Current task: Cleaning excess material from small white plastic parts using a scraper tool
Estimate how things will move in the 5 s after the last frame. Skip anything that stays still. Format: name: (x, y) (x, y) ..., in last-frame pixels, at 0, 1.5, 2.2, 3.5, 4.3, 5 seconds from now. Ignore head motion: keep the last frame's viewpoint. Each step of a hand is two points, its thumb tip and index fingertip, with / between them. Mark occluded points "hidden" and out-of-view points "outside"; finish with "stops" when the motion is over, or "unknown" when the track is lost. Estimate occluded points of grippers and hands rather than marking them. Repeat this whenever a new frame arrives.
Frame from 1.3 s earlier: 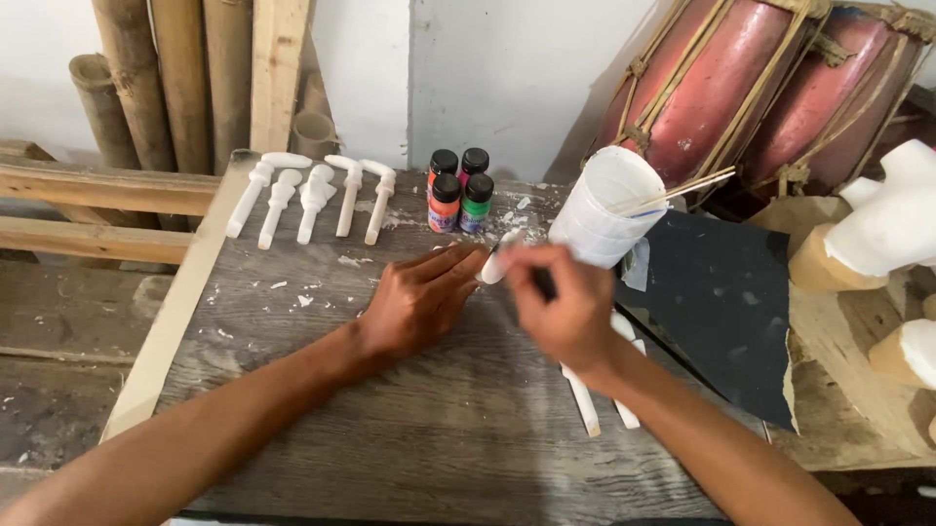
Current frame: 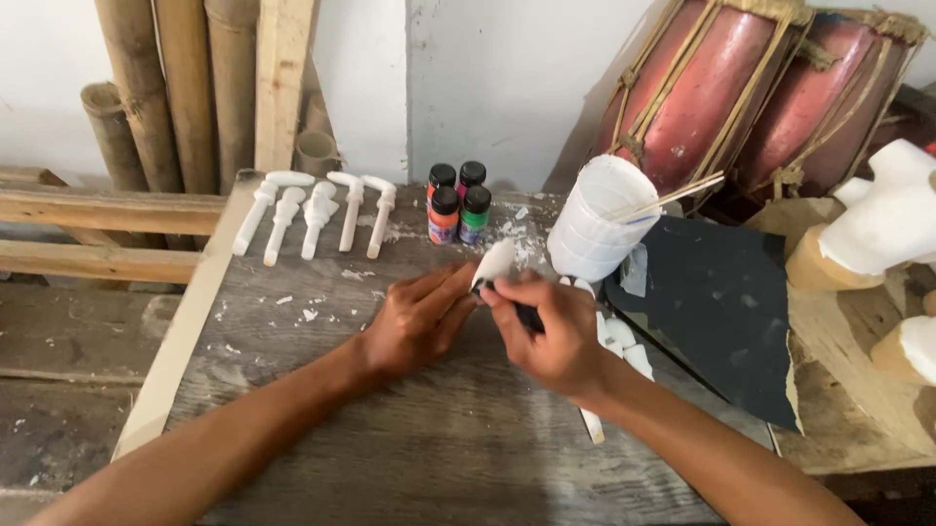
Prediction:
white L-shaped plastic part: (491, 264) (496, 258) (494, 275) (487, 264) (478, 256) (469, 249)
small black folded sandpaper scraper: (526, 313) (522, 307) (550, 272) (529, 298) hidden hidden
left hand: (480, 296)/(486, 272) (480, 290)/(488, 265) (477, 288)/(490, 270) (472, 290)/(482, 265) (472, 282)/(478, 252) (463, 276)/(469, 244)
right hand: (487, 296)/(498, 286) (485, 286)/(489, 281) (525, 246)/(534, 245) (496, 275)/(502, 270) (526, 250)/(487, 220) (524, 253)/(480, 225)

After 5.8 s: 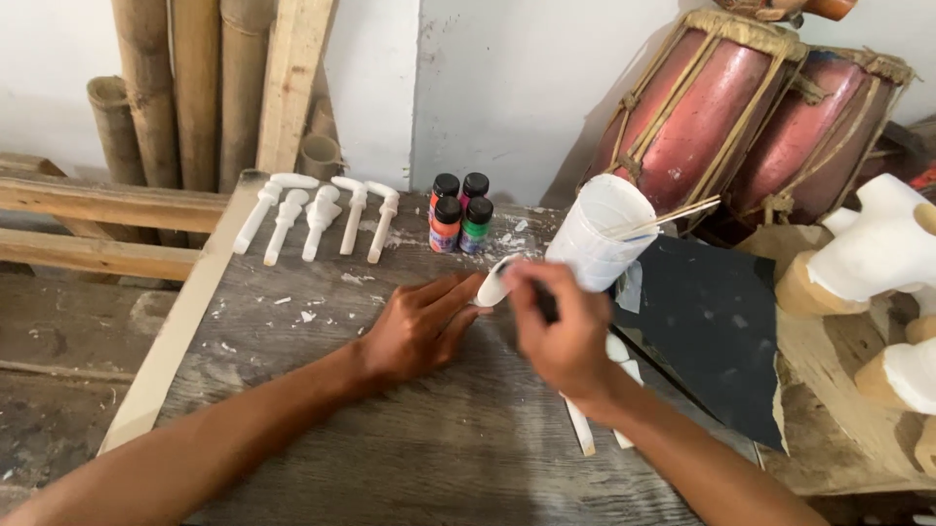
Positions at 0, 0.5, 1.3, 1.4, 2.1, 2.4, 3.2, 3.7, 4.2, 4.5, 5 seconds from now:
small black folded sandpaper scraper: (543, 300) (542, 290) (542, 293) (522, 325) (537, 311) (521, 324) (544, 289) (545, 288) (545, 291) (546, 301) (554, 297)
right hand: (509, 275)/(511, 268) (518, 273)/(517, 259) (517, 274)/(521, 262) (493, 301)/(491, 291) (514, 289)/(512, 278) (490, 306)/(490, 293) (514, 267)/(517, 259) (520, 264)/(524, 260) (518, 267)/(522, 261) (518, 274)/(520, 269) (524, 271)/(530, 266)

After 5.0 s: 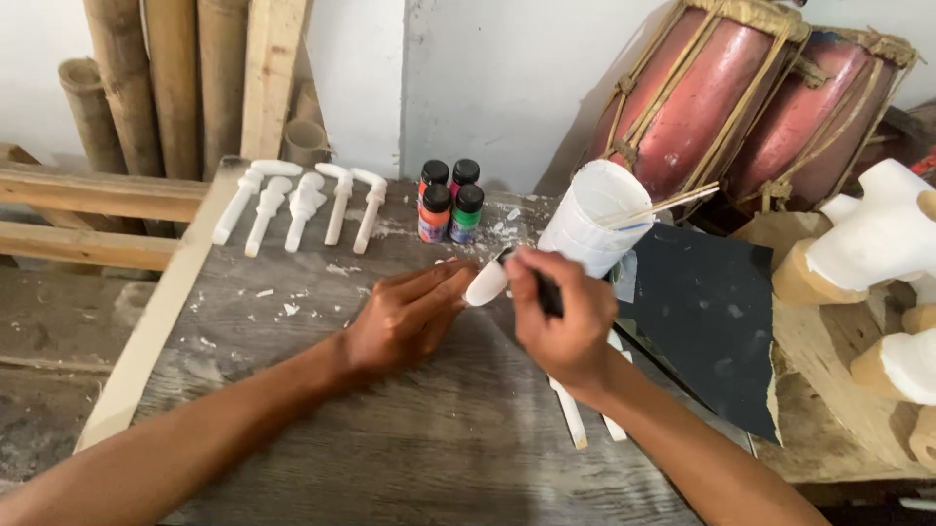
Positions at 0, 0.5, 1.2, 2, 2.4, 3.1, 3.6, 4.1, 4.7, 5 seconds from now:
white L-shaped plastic part: (486, 283) (488, 282) (484, 289) (486, 270) (489, 275) (479, 286) (485, 284) (463, 248) (459, 249) (462, 242)
small black folded sandpaper scraper: (546, 289) (551, 279) (543, 297) (524, 304) (546, 269) (521, 299) (538, 286) (548, 265) hidden hidden
left hand: (468, 297)/(477, 281) (471, 299)/(479, 282) (471, 303)/(481, 287) (470, 299)/(477, 275) (472, 300)/(480, 278) (471, 299)/(485, 281) (469, 296)/(481, 277) (452, 278)/(459, 249) (454, 273)/(462, 249) (449, 270)/(460, 245)
right hand: (514, 263)/(520, 257) (528, 254)/(531, 245) (508, 268)/(512, 261) (490, 278)/(493, 270) (522, 246)/(525, 237) (494, 274)/(496, 266) (505, 262)/(508, 255) (528, 239)/(531, 227) (507, 265)/(469, 224) (497, 275)/(454, 240)

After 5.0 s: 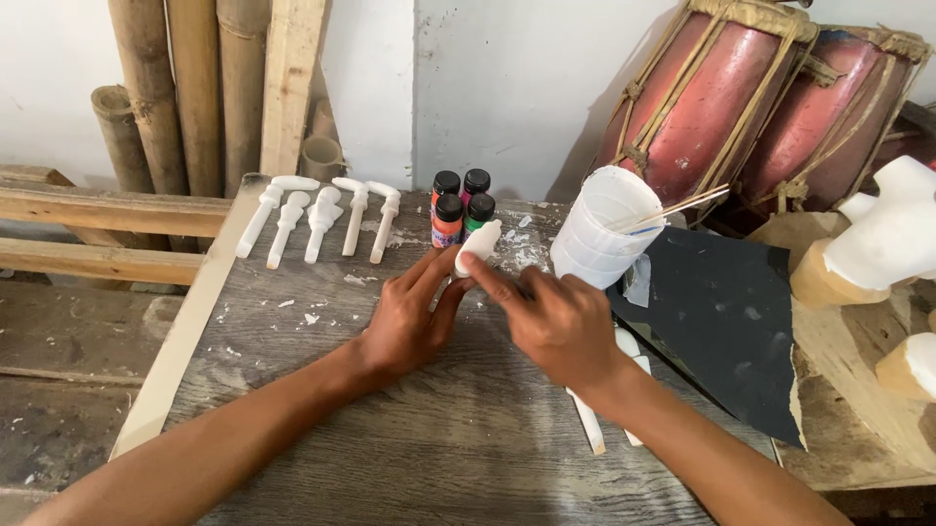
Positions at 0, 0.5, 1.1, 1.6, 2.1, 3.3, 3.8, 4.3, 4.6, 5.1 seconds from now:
white L-shaped plastic part: (475, 250) (473, 256) (490, 260) (500, 285) (505, 288) stops
small black folded sandpaper scraper: hidden hidden (551, 253) (548, 269) (550, 268) (542, 265) (535, 264) (556, 272) (549, 283) (560, 279)
left hand: (463, 278)/(473, 253) (465, 279)/(475, 253) (469, 282)/(484, 259) (478, 295)/(496, 279) (480, 295)/(500, 283) stops
right hand: (510, 281)/(467, 248) (512, 277)/(475, 237) (544, 240)/(538, 199) (511, 258)/(519, 258) (524, 255)/(525, 279) (548, 233)/(519, 267) (545, 242)/(539, 293) (534, 251)/(531, 292) (515, 273)/(516, 266) (534, 258)/(534, 275)

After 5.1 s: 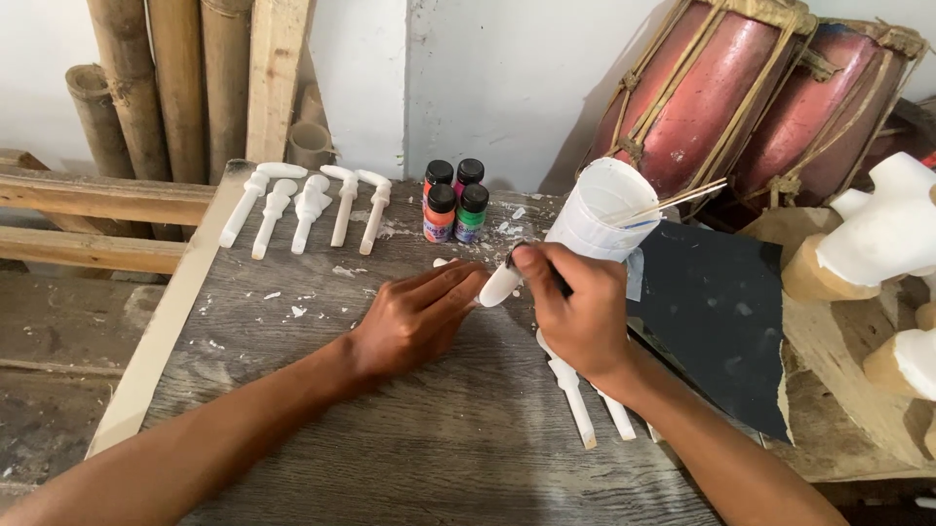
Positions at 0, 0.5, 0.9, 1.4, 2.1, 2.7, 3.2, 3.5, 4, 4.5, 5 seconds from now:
white L-shaped plastic part: (499, 285) (482, 252) (473, 250) (469, 245) (487, 272) (503, 267) (510, 295) (490, 272) (469, 237) (451, 257) (443, 265)
small black folded sandpaper scraper: (553, 273) hidden hidden hidden (543, 284) (525, 312) (583, 245) (550, 256) (558, 223) (534, 234) (517, 282)
left hand: (472, 294)/(490, 281) (468, 279)/(479, 255) (465, 275)/(474, 248) (464, 275)/(471, 247) (481, 299)/(485, 272) (482, 305)/(488, 278) (487, 315)/(500, 292) (457, 267)/(487, 265) (469, 277)/(489, 271) (478, 274)/(485, 259) (476, 276)/(476, 265)
right hand: (526, 251)/(525, 268) (539, 246)/(521, 211) (516, 265)/(479, 235) (512, 272)/(474, 245) (505, 264)/(520, 269) (495, 294)/(510, 289) (563, 213)/(573, 222) (514, 248)/(519, 254) (537, 225)/(545, 252) (517, 239)/(529, 261) (484, 268)/(512, 268)

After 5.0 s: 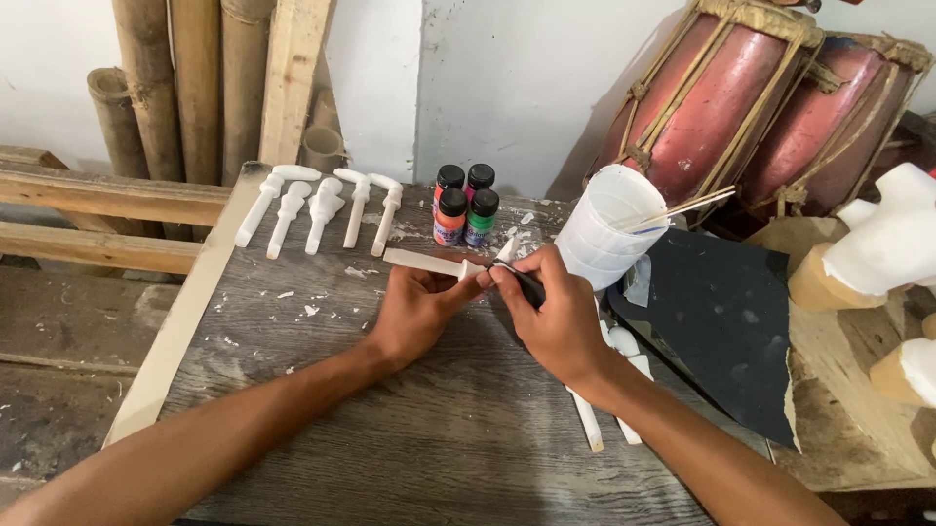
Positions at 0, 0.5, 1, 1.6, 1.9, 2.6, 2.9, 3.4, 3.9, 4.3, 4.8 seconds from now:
white L-shaped plastic part: (453, 267) (457, 265) (457, 263) (459, 269) (464, 277) (468, 288) (477, 297) (478, 304) (481, 303) (479, 304) (488, 318)
small black folded sandpaper scraper: (526, 285) (548, 272) (543, 276) (540, 278) (531, 289) (523, 290) (539, 282) (532, 286) (544, 277) (535, 288) (537, 285)
left hand: (485, 279)/(485, 268) (506, 277)/(499, 284) (504, 276)/(497, 286) (482, 287)/(472, 296) (489, 295)/(470, 314) (491, 292)/(489, 281) (490, 298)/(496, 281) (487, 302)/(497, 274) (488, 300)/(498, 275) (484, 305)/(494, 282) (478, 308)/(501, 288)
right hand: (494, 271)/(521, 272) (523, 255)/(544, 261) (514, 259)/(532, 263) (517, 261)/(536, 266) (506, 275)/(521, 276) (498, 279)/(513, 281) (511, 266)/(527, 268) (503, 274)/(521, 276) (516, 259)/(534, 263) (510, 271)/(521, 277) (515, 266)/(528, 275)

